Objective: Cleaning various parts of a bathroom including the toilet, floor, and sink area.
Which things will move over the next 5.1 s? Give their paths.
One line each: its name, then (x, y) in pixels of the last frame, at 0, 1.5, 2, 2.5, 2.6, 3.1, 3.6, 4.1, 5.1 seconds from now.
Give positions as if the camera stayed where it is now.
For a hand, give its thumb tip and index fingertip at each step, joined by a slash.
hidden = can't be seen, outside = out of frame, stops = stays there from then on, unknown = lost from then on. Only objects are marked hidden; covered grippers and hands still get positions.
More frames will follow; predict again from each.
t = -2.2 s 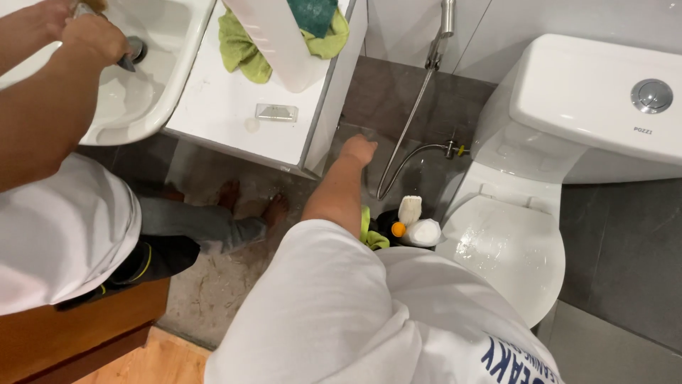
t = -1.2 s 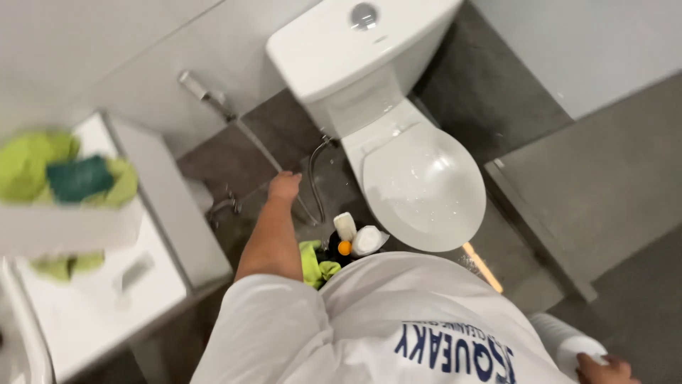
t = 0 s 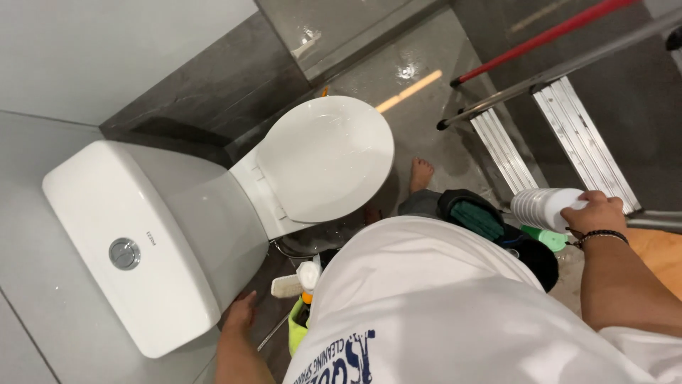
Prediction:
white ribbed plastic container: (547, 208) (553, 212) (568, 173) (641, 217) (654, 238) (640, 312) (597, 258) (581, 238) (600, 254)
right hand: (566, 216)/(583, 199) (569, 218)/(587, 200) (587, 187)/(601, 165) (643, 244)/(651, 223) (655, 263)/(663, 244) (653, 328)/(677, 319) (618, 273)/(634, 260) (601, 261)/(621, 244) (615, 278)/(636, 261)

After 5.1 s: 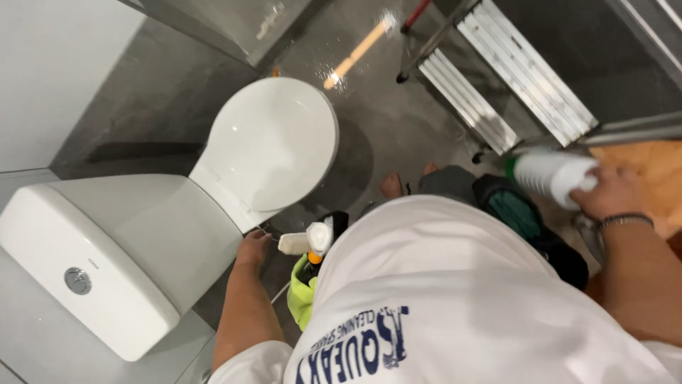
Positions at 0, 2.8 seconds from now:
left hand: (271, 235)/(262, 231) (362, 80)/(354, 70)
right hand: (573, 197)/(594, 175) outside

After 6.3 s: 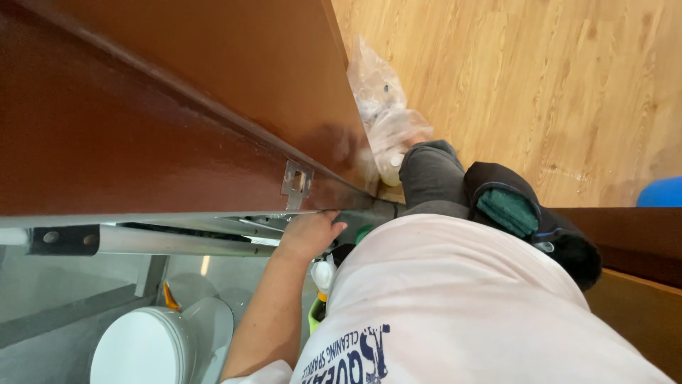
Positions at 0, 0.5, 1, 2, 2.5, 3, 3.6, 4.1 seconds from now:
green plastic water dipper: (363, 234) (363, 234) (363, 234) (363, 234) (363, 234) (378, 240) (385, 222) (423, 192)
left hand: (343, 226)/(336, 211) (344, 224)/(337, 210) (334, 251)/(322, 241) (333, 332)/(325, 331) (370, 308)/(373, 306) (361, 277)/(365, 276) (384, 270)/(386, 268) (414, 243)/(409, 241)

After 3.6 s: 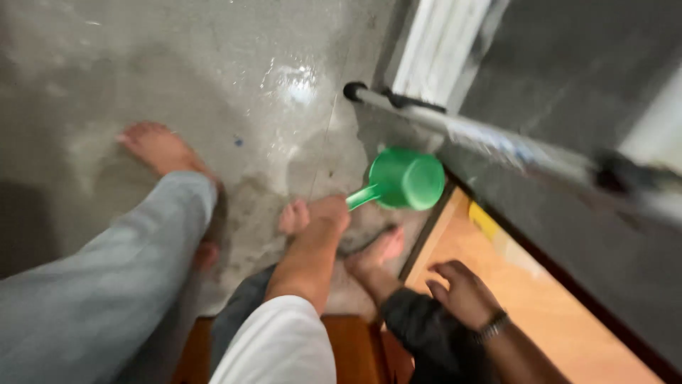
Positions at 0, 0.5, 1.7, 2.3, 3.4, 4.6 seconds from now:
green plastic water dipper: (403, 180) (512, 325) hidden hidden hidden hidden
left hand: (340, 208)/(341, 204) (462, 372)/(454, 343) outside/(157, 383) unknown
right hand: (431, 282)/(432, 268) (459, 336)/(441, 344) outside unknown

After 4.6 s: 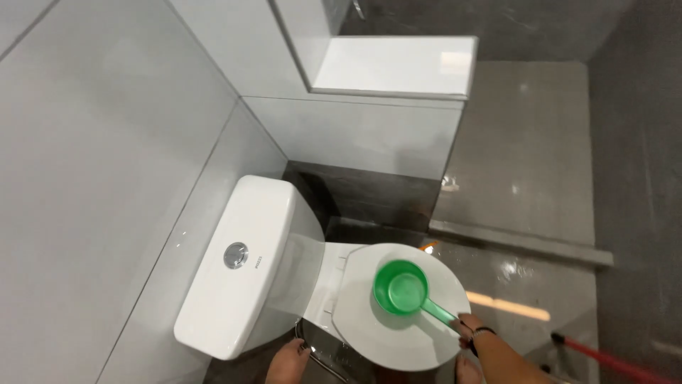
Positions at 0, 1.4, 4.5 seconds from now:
green plastic water dipper: (403, 289) (395, 273) (395, 273)
red-handled flat mop: (618, 364) (618, 364) (549, 73)
left hand: (307, 348)/(301, 339) outside outside
right hand: (448, 320)/(452, 323) outside outside

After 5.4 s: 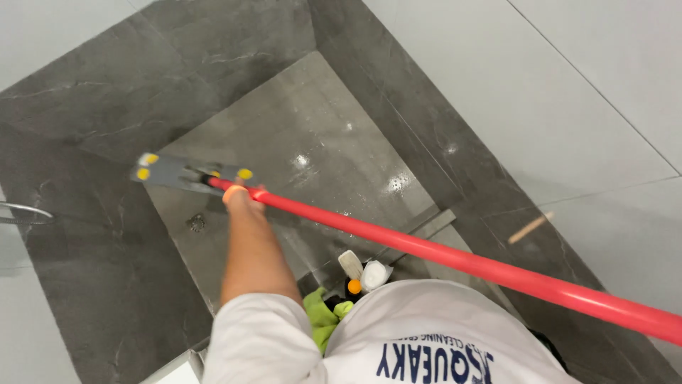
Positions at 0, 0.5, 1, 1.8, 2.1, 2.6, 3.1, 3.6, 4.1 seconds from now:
red-handled flat mop: (410, 245) (448, 161) (377, 220) outside outside (280, 302) stops
left hand: (239, 177)/(241, 182) (350, 194)/(347, 194) (353, 251)/(338, 242) (341, 278)/(334, 260) (352, 271)/(341, 255) (392, 246)/(379, 227) (423, 221)/(421, 207) (461, 232)/(459, 209) (412, 370)/(395, 344)

